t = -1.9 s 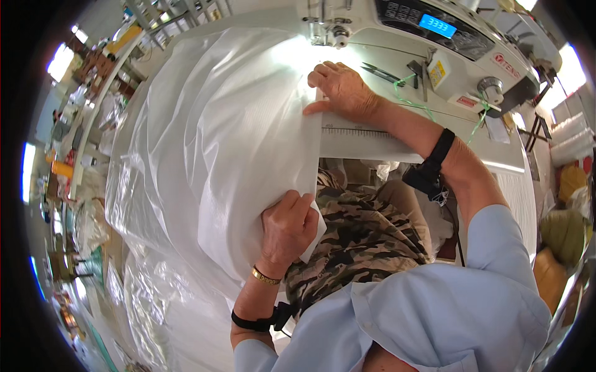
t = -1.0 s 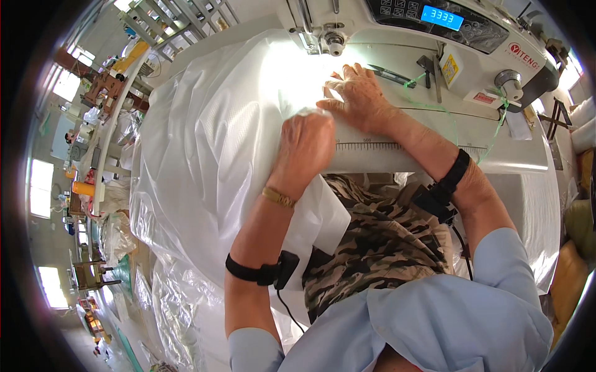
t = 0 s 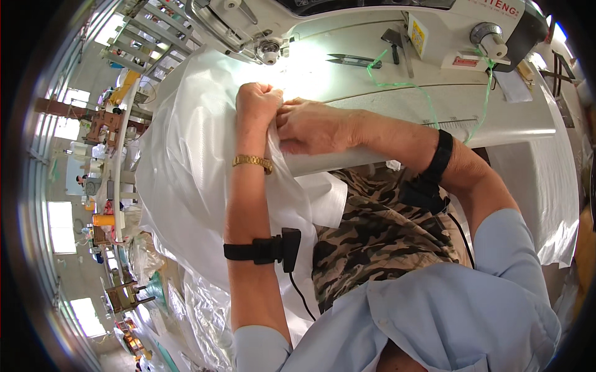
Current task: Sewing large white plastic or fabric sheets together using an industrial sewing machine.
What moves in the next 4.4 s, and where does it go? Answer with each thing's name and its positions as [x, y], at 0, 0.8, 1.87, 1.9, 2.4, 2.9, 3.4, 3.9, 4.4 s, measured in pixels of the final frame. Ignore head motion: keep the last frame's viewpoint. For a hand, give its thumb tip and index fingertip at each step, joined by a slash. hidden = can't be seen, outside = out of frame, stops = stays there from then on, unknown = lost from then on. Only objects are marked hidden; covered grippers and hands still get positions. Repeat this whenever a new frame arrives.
large white plastic sheet: [200, 167] [204, 172] [199, 180] [201, 181] [247, 172] [240, 181] [233, 208] [233, 212] [204, 209]
left hand: [279, 91]/[274, 99] [283, 111]/[283, 112] [277, 102]/[278, 98] [274, 105]/[277, 99] [169, 152]/[163, 145] [174, 166]/[176, 157] [171, 246]/[170, 244] [220, 249]/[205, 233] [306, 269]/[289, 258]
right hand: [280, 148]/[277, 136] [298, 92]/[303, 90] [299, 96]/[298, 89] [300, 97]/[298, 89] [322, 90]/[319, 79] [312, 100]/[304, 85] [318, 84]/[321, 81] [328, 212]/[330, 200] [190, 250]/[213, 255]

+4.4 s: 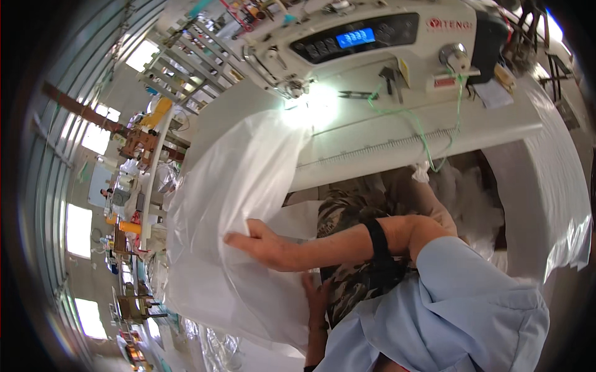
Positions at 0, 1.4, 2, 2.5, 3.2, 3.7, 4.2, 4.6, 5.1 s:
large white plastic sheet: [237, 214] [258, 211] [279, 218] [277, 218] [278, 216] [278, 218] [271, 218] [268, 218] [269, 223]
left hand: [323, 283]/[308, 272] [237, 290]/[239, 289] [276, 245]/[268, 242] [245, 261]/[248, 256] [239, 252]/[240, 251] [246, 251]/[239, 245] [263, 237]/[268, 242] [243, 215]/[249, 228] [326, 240]/[321, 230]
right hand: [226, 231]/[242, 243] [347, 254]/[344, 257] [383, 210]/[388, 201] [348, 239]/[343, 233] [357, 276]/[360, 280] [306, 288]/[307, 275] [308, 184]/[309, 162] [307, 176]/[305, 178] [329, 259]/[319, 259]

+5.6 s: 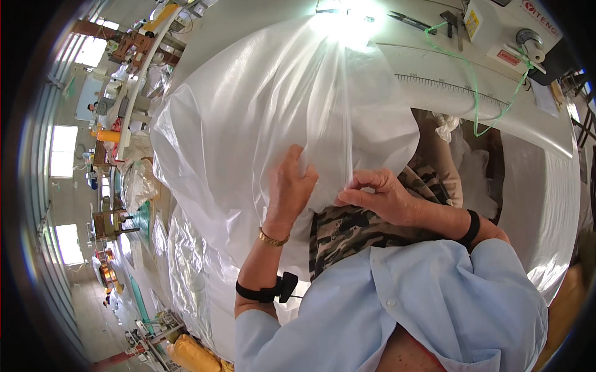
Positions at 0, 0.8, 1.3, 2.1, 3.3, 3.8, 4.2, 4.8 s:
large white plastic sheet: [265, 130] [279, 127] [279, 128] [276, 119] [267, 118] [259, 108] [260, 101] [252, 102]
left hand: [310, 167]/[306, 153] [313, 161]/[320, 165] [312, 150]/[311, 155] [307, 141]/[301, 147] [342, 159]/[336, 162] [324, 150]/[320, 151] [333, 117]/[332, 121] [335, 32]/[326, 35]
right hand: [343, 197]/[348, 202] [319, 213]/[325, 207] [338, 134]/[331, 147] [387, 139]/[388, 127] [356, 200]/[351, 190] [328, 172]/[328, 165] [359, 94]/[352, 81] [361, 96]/[353, 84]

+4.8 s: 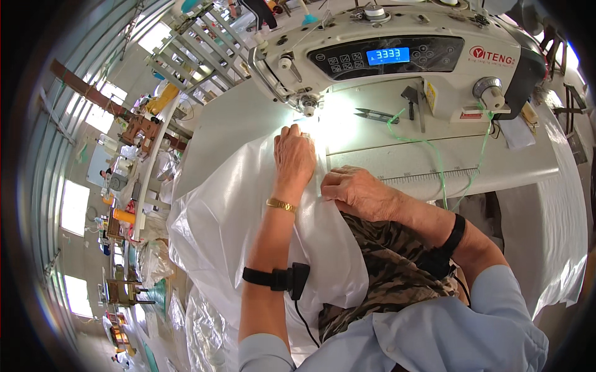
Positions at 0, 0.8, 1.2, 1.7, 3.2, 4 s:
large white plastic sheet: [251, 219] [249, 223] [247, 219] [242, 234] [246, 229] [249, 232]
left hand: [312, 139]/[306, 142] [341, 145]/[316, 144] [326, 145]/[316, 144] [321, 156]/[317, 157] [321, 166]/[318, 147] [320, 155]/[319, 140]
right hand: [340, 203]/[331, 195] [336, 206]/[330, 199] [336, 204]/[327, 199] [334, 216]/[326, 213] [321, 135]/[328, 133] [339, 142]/[327, 135]

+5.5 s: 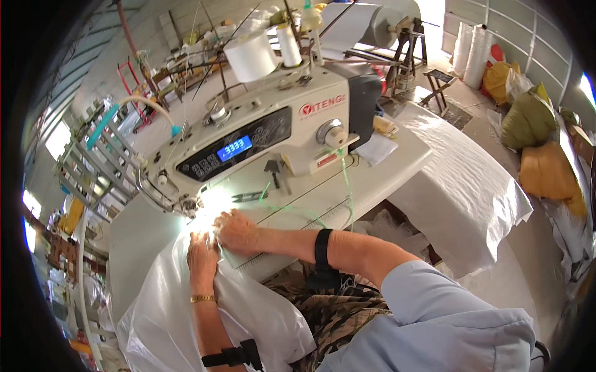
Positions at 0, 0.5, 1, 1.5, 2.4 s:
large white plastic sheet: [200, 312] [189, 308] [203, 311] [211, 328] [213, 325]
left hand: [214, 243]/[208, 234] [209, 241]/[206, 238] [284, 334]/[264, 325] [278, 362]/[266, 361] outside
right hand: [224, 241]/[221, 233] [254, 295]/[246, 287] [289, 316]/[290, 312] [324, 290]/[325, 284] [292, 345]/[292, 346]

